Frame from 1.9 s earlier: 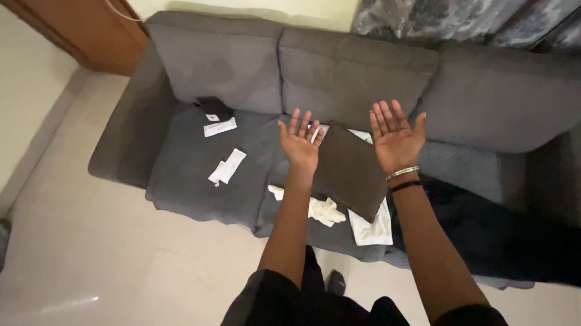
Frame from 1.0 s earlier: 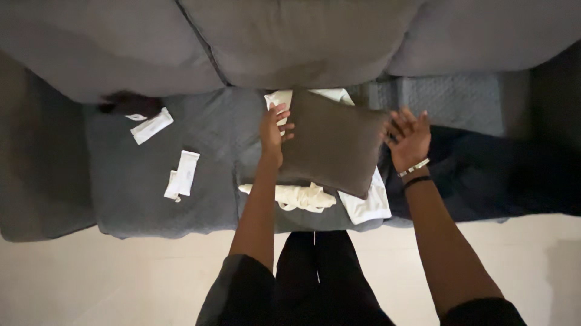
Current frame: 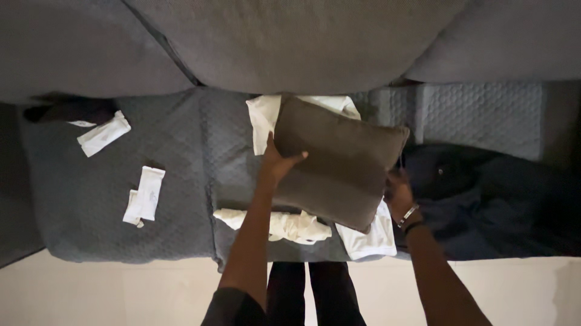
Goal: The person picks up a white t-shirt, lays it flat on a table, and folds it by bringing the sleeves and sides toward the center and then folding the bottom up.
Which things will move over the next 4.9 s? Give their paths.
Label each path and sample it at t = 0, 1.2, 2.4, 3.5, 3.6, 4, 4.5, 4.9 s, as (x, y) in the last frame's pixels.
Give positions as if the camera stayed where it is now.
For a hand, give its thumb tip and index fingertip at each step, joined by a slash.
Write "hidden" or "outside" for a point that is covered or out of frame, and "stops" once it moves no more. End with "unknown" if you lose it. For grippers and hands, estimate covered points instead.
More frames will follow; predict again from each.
brown square cushion: (338, 163) (166, 106) (162, 117) stops
white t-shirt: (370, 238) (370, 238) (336, 162) (356, 196) (357, 201) hidden hidden hidden
left hand: (306, 155)/(268, 131) (137, 131)/(122, 118) (301, 133)/(289, 128) (318, 96)/(308, 79) (325, 87)/(305, 74) unknown
right hand: (388, 169)/(386, 169) (231, 116)/(237, 96) (354, 124)/(345, 127) (339, 73)/(331, 71) (337, 57)/(328, 64) unknown

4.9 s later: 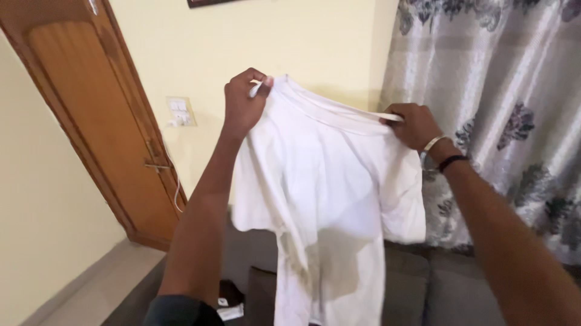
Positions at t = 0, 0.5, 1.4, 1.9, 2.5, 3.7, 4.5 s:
white t-shirt: (327, 204) (311, 180) (215, 165) (220, 186) (207, 181) (207, 196) (186, 216)
left hand: (270, 79)/(266, 82) (207, 55)/(201, 63) (235, 54)/(228, 60) (180, 47)/(171, 57) (202, 38)/(198, 47) (100, 91)/(94, 96) outside
right hand: (388, 121)/(384, 119) (366, 90)/(373, 75) (277, 176)/(274, 156) (276, 159)/(281, 152) (248, 158)/(247, 149) (269, 77)/(284, 78) (238, 60)/(249, 64)

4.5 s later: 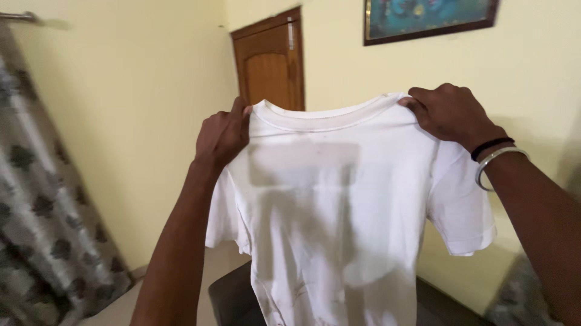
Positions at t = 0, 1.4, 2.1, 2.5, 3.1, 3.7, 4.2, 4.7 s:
white t-shirt: (334, 217) (72, 254) outside outside outside hidden hidden hidden
left hand: (248, 109)/(241, 111) outside unknown
right hand: (405, 102)/(413, 106) (114, 119)/(116, 121) outside outside outside unknown

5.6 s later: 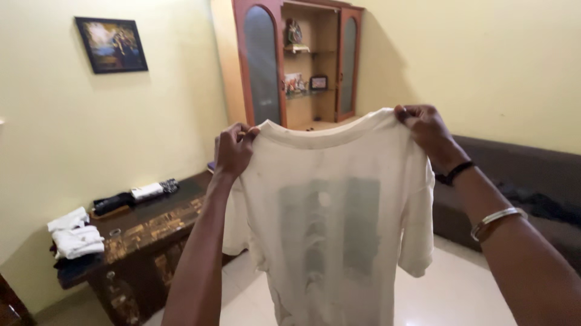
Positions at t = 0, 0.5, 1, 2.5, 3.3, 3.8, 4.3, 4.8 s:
white t-shirt: (329, 222) (279, 194) (264, 176) (208, 155) (186, 142) (169, 145) (161, 152) (154, 154)
left hand: (256, 129)/(253, 133) (218, 124)/(219, 125) (207, 122)/(206, 125) (163, 131)/(161, 133) (141, 119)/(139, 122) (123, 125)/(122, 127) (118, 134)/(116, 136) (108, 141)/(107, 142)
right hand: (396, 107)/(392, 124) (327, 103)/(325, 115) (294, 101)/(292, 110) (225, 108)/(226, 115) (200, 102)/(202, 109) (181, 108)/(183, 111) (170, 117)/(173, 119) (160, 120)/(162, 123)

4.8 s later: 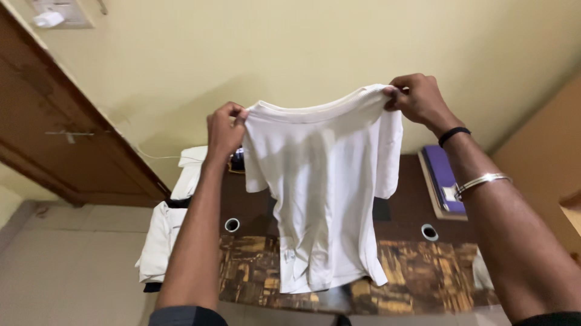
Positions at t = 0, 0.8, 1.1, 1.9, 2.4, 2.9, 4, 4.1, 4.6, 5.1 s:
white t-shirt: (322, 188) (273, 155) (315, 209) (318, 226) (310, 212) (310, 207) (463, 193) (438, 180) (345, 219) (312, 211)
left hand: (245, 112)/(243, 112) (285, 169)/(292, 167) (399, 253)/(398, 241) (313, 261)/(308, 254) (362, 221)/(350, 212) (340, 203)/(340, 204) (451, 164)/(442, 157) (404, 172)/(398, 164) (270, 232)/(265, 231) (239, 240)/(236, 242)
right hand: (385, 90)/(387, 97) (334, 79)/(331, 80) (376, 149)/(376, 142) (396, 257)/(412, 244) (352, 242)/(355, 214) (361, 213)/(359, 186) (461, 76)/(452, 66) (427, 86)/(415, 77) (300, 162)/(293, 162) (255, 168)/(250, 165)

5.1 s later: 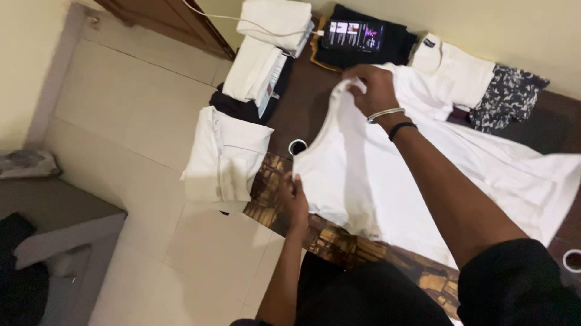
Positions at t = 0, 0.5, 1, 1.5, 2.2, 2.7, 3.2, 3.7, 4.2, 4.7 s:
white t-shirt: (413, 177) (421, 176) (421, 176) (421, 176) (433, 191) (427, 186) (458, 199) (414, 188) (416, 184) (420, 178)
left hand: (300, 178)/(296, 175) (347, 185)/(340, 166) (405, 204)/(404, 182) (403, 200)/(399, 178) (448, 251)/(454, 251) (448, 245)/(464, 243) (453, 258)/(458, 261) (448, 299)/(445, 291) (521, 183)/(530, 179) (507, 183)/(520, 183)
right hand: (355, 86)/(348, 78) (390, 181)/(401, 159) (425, 210)/(444, 192) (498, 251)/(519, 242) (506, 270)/(510, 265) (498, 269)/(505, 263) (564, 302)/(566, 304) (482, 316)/(488, 310) (539, 215)/(548, 207) outside

